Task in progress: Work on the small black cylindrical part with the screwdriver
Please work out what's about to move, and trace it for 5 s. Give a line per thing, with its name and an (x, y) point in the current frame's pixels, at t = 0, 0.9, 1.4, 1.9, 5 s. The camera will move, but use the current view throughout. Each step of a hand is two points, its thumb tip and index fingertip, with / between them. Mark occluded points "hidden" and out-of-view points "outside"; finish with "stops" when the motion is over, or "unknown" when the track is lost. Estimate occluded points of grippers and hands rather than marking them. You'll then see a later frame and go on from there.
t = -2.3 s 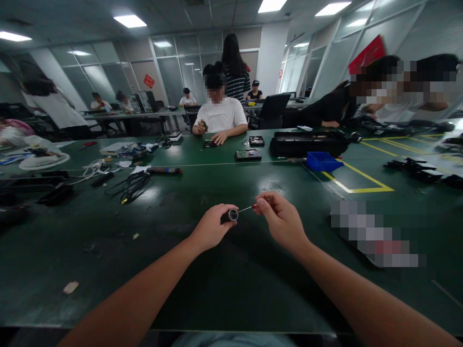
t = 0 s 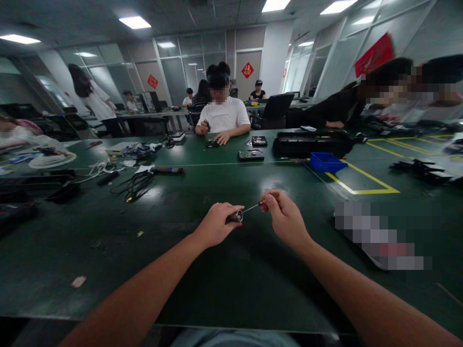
left hand: (240, 224)/(245, 208) (237, 224)/(245, 212) (234, 220)/(238, 212) (241, 228)/(240, 219) unknown
right hand: (266, 195)/(261, 199) (259, 202)/(255, 204) stops

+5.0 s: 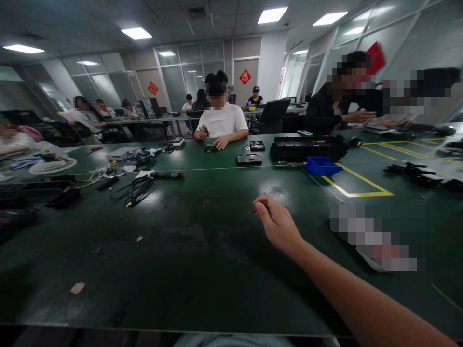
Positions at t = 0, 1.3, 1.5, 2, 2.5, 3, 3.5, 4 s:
small black cylindrical part with silver rim: hidden hidden (77, 204) (212, 212) (234, 226) (232, 220) stops

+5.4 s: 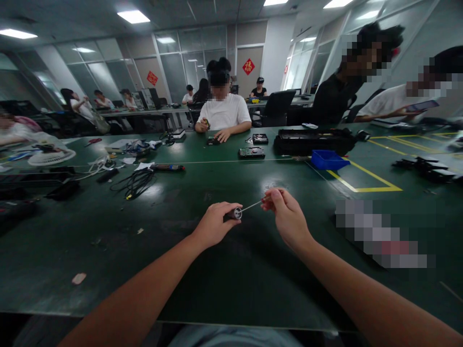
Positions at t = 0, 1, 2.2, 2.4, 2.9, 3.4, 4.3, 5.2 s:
right hand: (272, 189)/(264, 194) (263, 194)/(260, 200) (264, 193)/(261, 197) (269, 188)/(265, 197) (268, 191)/(263, 196) (258, 195)/(263, 204) (262, 196)/(258, 201) (266, 192)/(261, 198)

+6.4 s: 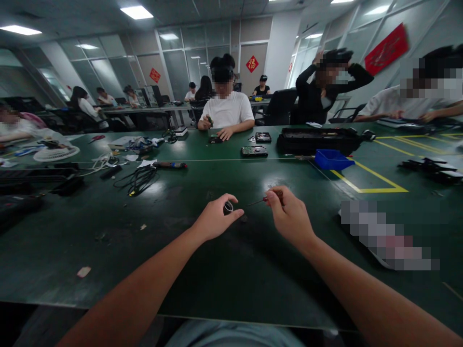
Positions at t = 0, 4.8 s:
small black cylindrical part with silver rim: (228, 207) (72, 204)
left hand: (240, 211)/(237, 202) (83, 198)/(84, 191)

